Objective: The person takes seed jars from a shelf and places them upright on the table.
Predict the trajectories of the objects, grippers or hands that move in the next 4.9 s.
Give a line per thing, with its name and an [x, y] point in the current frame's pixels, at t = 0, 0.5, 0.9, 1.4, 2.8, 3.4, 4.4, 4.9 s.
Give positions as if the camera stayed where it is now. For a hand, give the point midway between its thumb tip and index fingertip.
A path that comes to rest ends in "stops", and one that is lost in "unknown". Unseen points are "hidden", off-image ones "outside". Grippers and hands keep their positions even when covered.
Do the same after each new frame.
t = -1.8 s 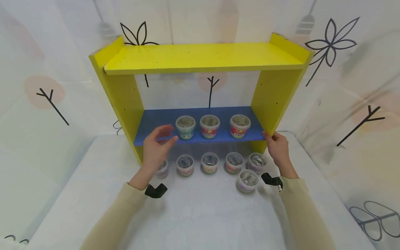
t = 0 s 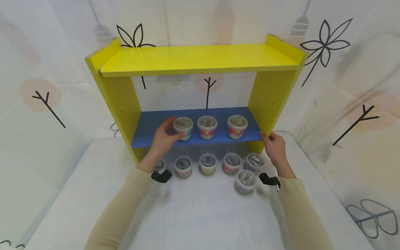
seed jar with teal label: [183, 128] [183, 129] [183, 130] [181, 135] [188, 166] [199, 177] [219, 182] [221, 181]
left hand: [187, 124] [187, 125] [186, 126] [185, 133] [193, 165] [206, 175] [225, 181] [227, 181]

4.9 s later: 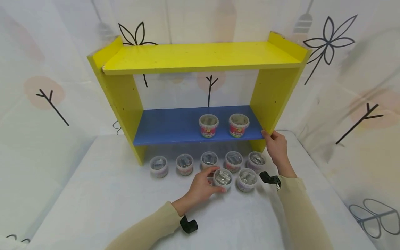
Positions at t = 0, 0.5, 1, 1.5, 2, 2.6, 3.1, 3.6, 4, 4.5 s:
seed jar with pink label: [209, 126] [209, 126] [209, 126] [209, 126] [209, 126] [209, 126] [209, 126] [209, 127] [204, 129] [197, 140]
left hand: [229, 179] [227, 178] [217, 165] [203, 137] [207, 125] [211, 122] [212, 122] [212, 123] [210, 124] [201, 137]

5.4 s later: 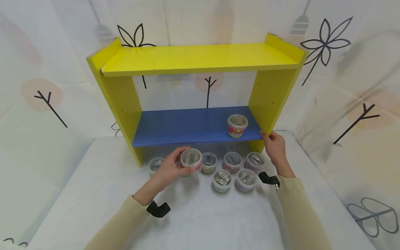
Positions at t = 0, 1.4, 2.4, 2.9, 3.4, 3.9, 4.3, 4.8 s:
seed jar with pink label: [191, 160] [196, 181] stops
left hand: [198, 159] [202, 179] [204, 181] [202, 176] [203, 158] [216, 135] [228, 123] [238, 119]

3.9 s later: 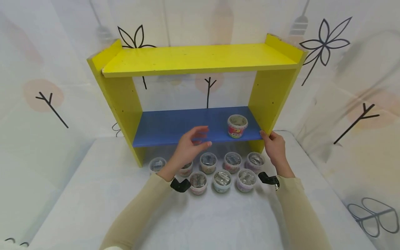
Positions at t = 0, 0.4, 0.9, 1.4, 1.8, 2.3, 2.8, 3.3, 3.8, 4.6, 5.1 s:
seed jar with pink and yellow label: [237, 126] [237, 126] [237, 126] [237, 126] [237, 126] [236, 127] [227, 129] [206, 140] [189, 151] [172, 164] [169, 175]
left hand: [216, 135] [227, 124] [238, 119] [242, 120] [241, 121] [240, 121] [232, 124] [210, 136] [193, 147] [178, 161] [176, 174]

